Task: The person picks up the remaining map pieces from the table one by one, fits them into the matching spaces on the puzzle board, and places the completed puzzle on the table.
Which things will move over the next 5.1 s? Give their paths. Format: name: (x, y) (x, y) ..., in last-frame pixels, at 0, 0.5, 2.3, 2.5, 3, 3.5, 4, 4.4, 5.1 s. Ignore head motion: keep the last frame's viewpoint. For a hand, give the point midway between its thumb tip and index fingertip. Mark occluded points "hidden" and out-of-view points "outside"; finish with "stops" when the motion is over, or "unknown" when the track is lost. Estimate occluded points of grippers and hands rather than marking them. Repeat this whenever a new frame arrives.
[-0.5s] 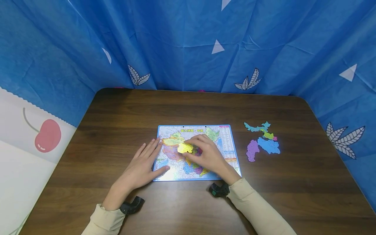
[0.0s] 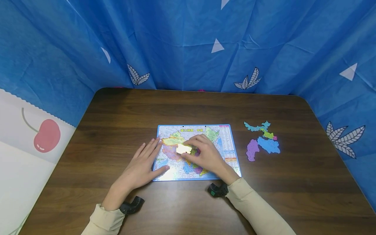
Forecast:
right hand: (182, 152) (182, 152) (181, 153) (182, 153) (182, 153) (181, 154) (182, 152) (186, 150) (199, 145)

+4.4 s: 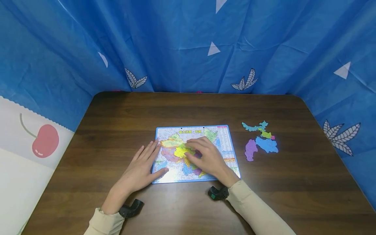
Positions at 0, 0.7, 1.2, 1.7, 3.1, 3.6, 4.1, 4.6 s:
right hand: (184, 152) (197, 147) (208, 140) (217, 135) (235, 128) (243, 125) (249, 125) (255, 125)

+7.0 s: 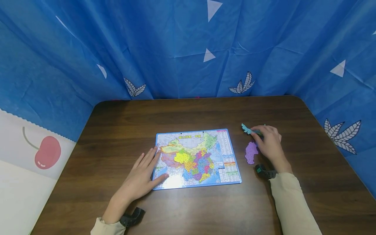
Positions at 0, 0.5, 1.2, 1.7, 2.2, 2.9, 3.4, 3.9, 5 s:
long teal map puzzle piece: (257, 132) (256, 131) (252, 132) (246, 132) (241, 134) (235, 134) (229, 136) (224, 136) (214, 139)
right hand: (253, 132) (251, 130) (246, 130) (241, 131) (235, 133) (229, 134) (225, 136) (220, 138) (212, 140)

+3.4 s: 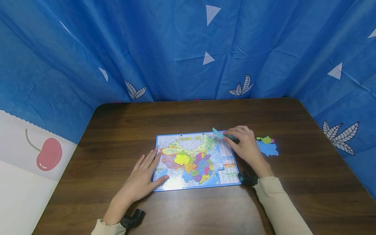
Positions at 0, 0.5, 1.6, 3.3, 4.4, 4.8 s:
long teal map puzzle piece: (228, 136) (224, 137) (214, 139) (199, 145) (197, 150) (197, 150)
right hand: (224, 137) (220, 139) (211, 141) (197, 148) (194, 152) (194, 153)

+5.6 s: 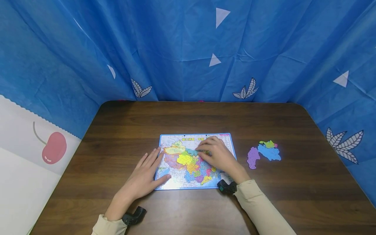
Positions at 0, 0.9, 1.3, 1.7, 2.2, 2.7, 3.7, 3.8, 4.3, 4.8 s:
right hand: (197, 154) (193, 156) (192, 157) (192, 158) (192, 158) (193, 157) (202, 152) stops

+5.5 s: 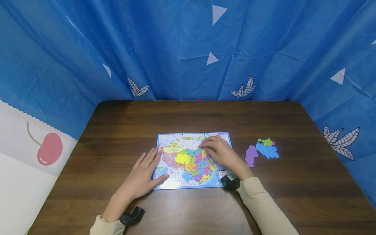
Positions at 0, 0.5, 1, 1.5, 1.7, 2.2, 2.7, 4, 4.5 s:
right hand: (201, 150) (201, 151) (202, 152) (208, 151) (211, 151) (221, 149) (231, 146) (260, 137) (267, 138)

